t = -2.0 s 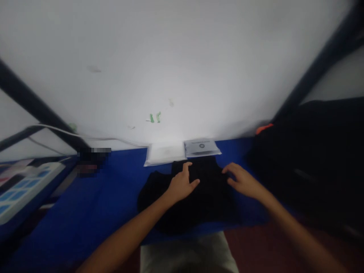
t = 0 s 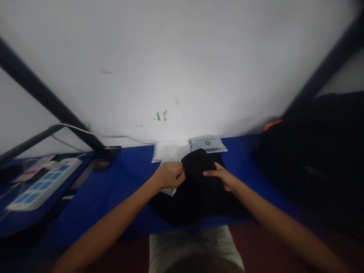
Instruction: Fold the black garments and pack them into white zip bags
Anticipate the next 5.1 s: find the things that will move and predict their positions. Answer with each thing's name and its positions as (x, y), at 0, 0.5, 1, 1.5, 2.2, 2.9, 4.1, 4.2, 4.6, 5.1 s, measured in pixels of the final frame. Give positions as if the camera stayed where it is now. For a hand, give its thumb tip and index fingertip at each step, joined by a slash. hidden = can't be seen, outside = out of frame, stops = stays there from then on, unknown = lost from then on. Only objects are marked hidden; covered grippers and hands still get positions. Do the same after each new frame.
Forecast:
black garment: (200, 171) (198, 171) (196, 175) (201, 175) (199, 171) (197, 165) hidden hidden (195, 187) (195, 187)
white zip bag: (172, 167) (173, 171) (182, 166) (190, 164) (184, 166) (184, 167) (187, 167) (188, 160) (206, 143) (207, 144)
left hand: (184, 172)/(179, 177) (195, 180)/(186, 184) (191, 186)/(186, 189) (190, 191)/(191, 191) (188, 185)/(189, 187) (182, 179)/(187, 178) (190, 183)/(198, 180) (188, 182)/(197, 179) (185, 209)/(188, 202) (178, 223)/(178, 187)
right hand: (203, 174)/(202, 165) (197, 185)/(194, 180) (196, 174)/(193, 169) (197, 162)/(198, 158) (194, 168)/(193, 167) (195, 171)/(193, 174) (197, 174)/(191, 163) (198, 166)/(192, 160) (206, 145)/(201, 139) (196, 152)/(196, 139)

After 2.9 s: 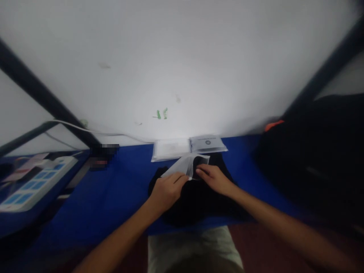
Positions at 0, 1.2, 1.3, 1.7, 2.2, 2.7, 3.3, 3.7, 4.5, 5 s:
black garment: (198, 165) hidden hidden (196, 187) (196, 187) (192, 189) (199, 191) (197, 174) (202, 177) (192, 184)
white zip bag: (185, 167) (189, 167) (190, 160) (207, 142) stops
left hand: (183, 179)/(189, 178) (192, 183)/(201, 181) (190, 183)/(200, 179) (186, 209)/(189, 202) (179, 224)/(179, 186) (167, 217)/(172, 218) (164, 187)/(165, 187) (173, 170)/(170, 169) (182, 179)/(186, 179) (156, 185)/(149, 178)
right hand: (196, 171)/(195, 174) (199, 173)/(192, 163) (200, 166)/(193, 160) (206, 144)/(202, 138) (197, 151)/(196, 138) (216, 217)/(206, 196) (236, 183)/(237, 181) (221, 164)/(220, 158) (234, 175)/(227, 174) (227, 184)/(230, 188)

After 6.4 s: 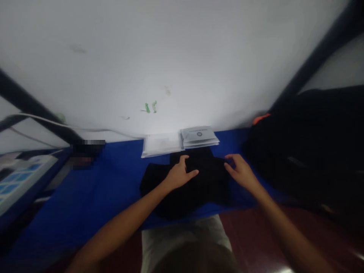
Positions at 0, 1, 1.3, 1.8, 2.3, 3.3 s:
black garment: (205, 169) (194, 168) (194, 168) (194, 167) (196, 163) (192, 169)
white zip bag: (163, 144) (163, 144) (164, 143) (163, 147) (163, 166) (163, 179)
left hand: (196, 171)/(189, 158) (158, 150)/(159, 150) (154, 150)/(157, 150) (160, 160)/(158, 161) (183, 169)/(175, 172) (186, 173)/(175, 173)
right hand: (225, 163)/(225, 158) (199, 171)/(198, 165) (199, 171)/(198, 165) (199, 170)/(195, 158) (202, 165)/(199, 157) (199, 177)/(193, 172)

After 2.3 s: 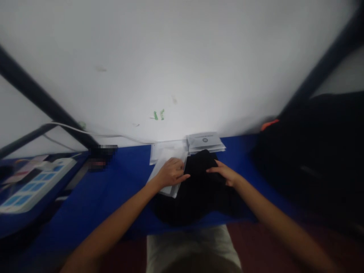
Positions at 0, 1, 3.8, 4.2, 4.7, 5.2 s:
black garment: (201, 169) (198, 175) (189, 161) (190, 170) (199, 152) (192, 153)
white zip bag: (169, 171) (169, 184) (187, 159) (187, 167) (198, 149) (192, 148)
left hand: (188, 175)/(181, 177) (191, 179)/(180, 178) (180, 154)/(176, 143) (183, 156)/(185, 154) (186, 159)/(191, 164) (181, 155)/(178, 165)
right hand: (208, 171)/(205, 163) (205, 184)/(199, 178) (189, 159)/(186, 152) (188, 165)/(186, 166) (201, 148)/(197, 146) (188, 160)/(189, 161)

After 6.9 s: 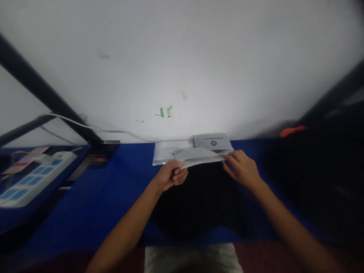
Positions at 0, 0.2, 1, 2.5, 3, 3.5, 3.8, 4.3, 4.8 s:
black garment: (199, 201) (199, 201) (199, 201) (204, 196) (207, 181) (207, 196) (198, 199) (191, 198) (216, 189)
white zip bag: (200, 157) (200, 171) (213, 145) (214, 141) stops
left hand: (184, 164)/(175, 174) (196, 182)/(189, 195) (209, 197)/(201, 199) (166, 182)/(165, 184) (192, 170)/(192, 167) (188, 198)/(190, 199) (164, 195)/(163, 191) (174, 188)/(175, 178) (195, 181)/(192, 176)
right hand: (223, 163)/(223, 158) (211, 175)/(205, 161) (201, 157)/(201, 140) (239, 177)/(237, 177) (226, 167)/(222, 166) (243, 200)/(236, 203) (236, 201)/(235, 203) (186, 206)/(186, 179) (239, 184)/(239, 182)

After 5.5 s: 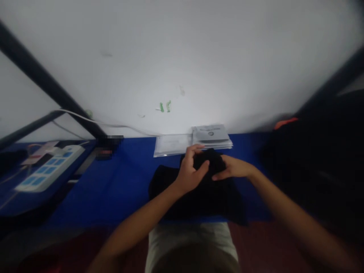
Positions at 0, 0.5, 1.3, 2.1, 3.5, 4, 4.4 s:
black garment: (209, 164) (204, 173) (203, 169) (197, 181) (193, 170) stops
white zip bag: (173, 145) (174, 144) (171, 156) (168, 176) (181, 170) stops
left hand: (207, 162)/(202, 147) (172, 153)/(174, 150) (171, 162)/(172, 164) (189, 170)/(180, 178) (198, 196)/(195, 194) (190, 187)/(192, 189) (188, 184)/(193, 185)
right hand: (214, 181)/(206, 171) (207, 173)/(204, 165) (209, 173)/(205, 164) (198, 185)/(192, 174) (185, 172)/(188, 155) (192, 170)/(190, 165) (201, 189)/(194, 182)

